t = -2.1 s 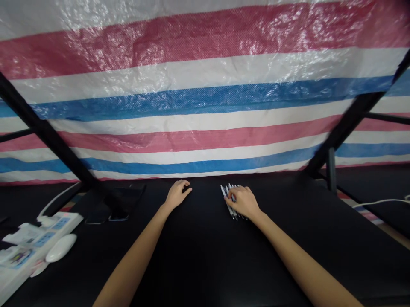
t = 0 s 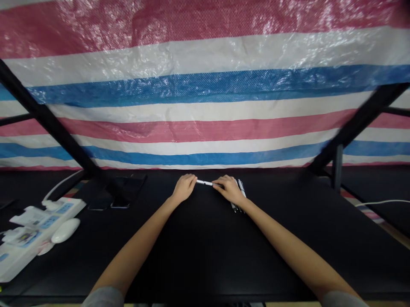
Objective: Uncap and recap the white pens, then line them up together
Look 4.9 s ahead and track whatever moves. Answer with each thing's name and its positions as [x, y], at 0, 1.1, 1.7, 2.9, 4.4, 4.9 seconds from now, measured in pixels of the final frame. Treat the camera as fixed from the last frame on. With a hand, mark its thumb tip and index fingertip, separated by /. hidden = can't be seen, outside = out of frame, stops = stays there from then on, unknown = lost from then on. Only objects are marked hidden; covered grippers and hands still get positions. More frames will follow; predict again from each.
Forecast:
white pen with gray grip: [209, 183] [209, 185] [209, 183] [208, 183] [199, 178] [200, 179]
left hand: [196, 177]/[196, 183] [204, 185]/[203, 183] [203, 186]/[202, 182] [197, 176]/[194, 188] [187, 172]/[181, 184] [188, 172]/[183, 184]
right hand: [213, 185]/[211, 184] [214, 186]/[212, 184] [214, 185]/[212, 184] [214, 187]/[213, 184] [218, 179]/[215, 179] [219, 178]/[215, 181]

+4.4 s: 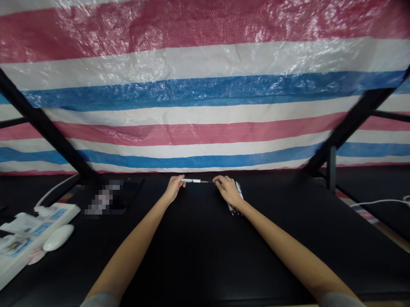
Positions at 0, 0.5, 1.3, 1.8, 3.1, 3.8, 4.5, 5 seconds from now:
white pen with gray grip: [197, 181] [197, 181] [200, 183] [206, 185] stops
left hand: [185, 175]/[179, 187] [186, 175]/[180, 187] [188, 175]/[184, 188] [196, 181]/[192, 192] [195, 181]/[192, 192] [196, 182]/[195, 190] [198, 187]/[196, 185] [198, 187]/[197, 186]
right hand: [216, 181]/[212, 182] [217, 180]/[213, 184] [215, 181]/[212, 184] [213, 183]/[211, 187] [213, 183]/[213, 190] stops

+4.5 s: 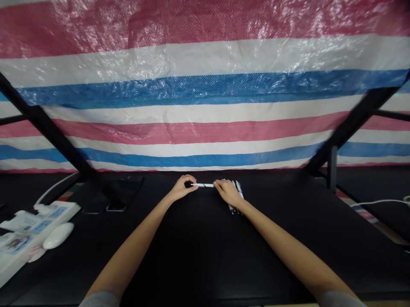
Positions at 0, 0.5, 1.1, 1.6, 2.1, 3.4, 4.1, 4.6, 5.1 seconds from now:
white pen with gray grip: [208, 185] [207, 186] [208, 185] [207, 185] [199, 180] [184, 193] stops
left hand: [198, 186]/[196, 184] [198, 186]/[197, 185] [197, 184]/[197, 184] [198, 187]/[197, 184] [187, 173]/[188, 171] [187, 174]/[190, 173] stops
right hand: [214, 182]/[214, 189] [213, 183]/[214, 189] [214, 182]/[214, 189] [214, 183]/[213, 189] [214, 179]/[212, 186] [221, 172]/[216, 182] stops

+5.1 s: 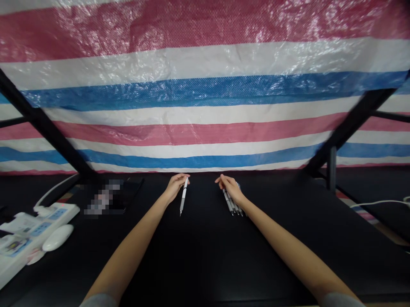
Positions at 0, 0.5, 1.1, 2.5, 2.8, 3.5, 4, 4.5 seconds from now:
white pen with gray grip: [184, 195] [184, 194] [184, 197] [189, 201] stops
white pen with gray grip: [227, 199] [227, 199] [227, 199] [225, 196] [228, 188] [212, 187] stops
left hand: [188, 176]/[190, 177] [188, 175]/[189, 175] [189, 177]/[190, 177] [193, 185]/[195, 185] [195, 182]/[195, 184] [202, 185]/[203, 185] [201, 185]/[200, 187] [202, 188]/[200, 189]
right hand: [221, 173]/[216, 183] [221, 173]/[216, 183] [223, 172]/[217, 182] [221, 193]/[226, 196] [225, 182]/[228, 187] [217, 190]/[215, 191] [220, 190]/[220, 193] [220, 190]/[219, 193]

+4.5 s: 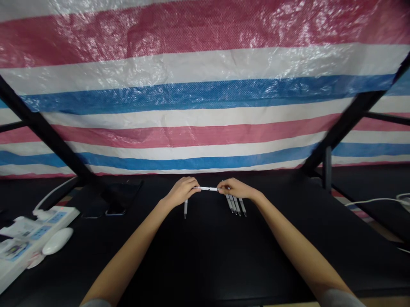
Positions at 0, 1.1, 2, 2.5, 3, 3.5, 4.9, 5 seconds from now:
white pen with gray grip: [212, 189] [211, 190] [211, 189] [210, 189] [205, 191] [197, 189] [200, 190] [203, 190]
left hand: [201, 189]/[199, 190] [204, 194]/[204, 185] [199, 186]/[201, 190] [201, 187]/[200, 189] [197, 193]/[195, 191] [191, 190]/[188, 190] [194, 192]/[191, 193] [197, 193]/[194, 194]

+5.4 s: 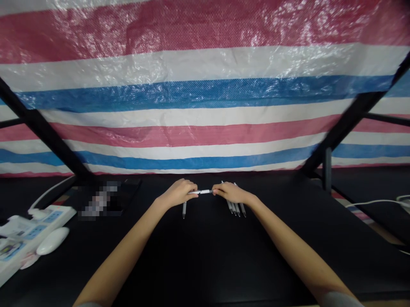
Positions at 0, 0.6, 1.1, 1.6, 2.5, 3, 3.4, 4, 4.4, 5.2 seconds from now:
white pen with gray grip: [205, 192] [207, 191] [207, 191] [207, 189] [210, 186] [209, 187] [208, 188] [208, 184] [207, 183] [190, 188]
left hand: [198, 194]/[196, 194] [201, 194]/[199, 188] [198, 193]/[193, 194] [196, 183]/[189, 195] [197, 184]/[191, 186] [198, 189]/[193, 189] [198, 185]/[192, 192] [195, 180]/[195, 185] [197, 181]/[198, 179] [190, 170]/[190, 167]
right hand: [213, 190]/[214, 196] [213, 188]/[217, 197] [213, 189]/[217, 197] [214, 187]/[218, 195] [216, 184]/[219, 192] [216, 185]/[219, 193] [215, 186]/[219, 194] [215, 183]/[218, 192] [214, 181]/[216, 191] [222, 175]/[219, 181]

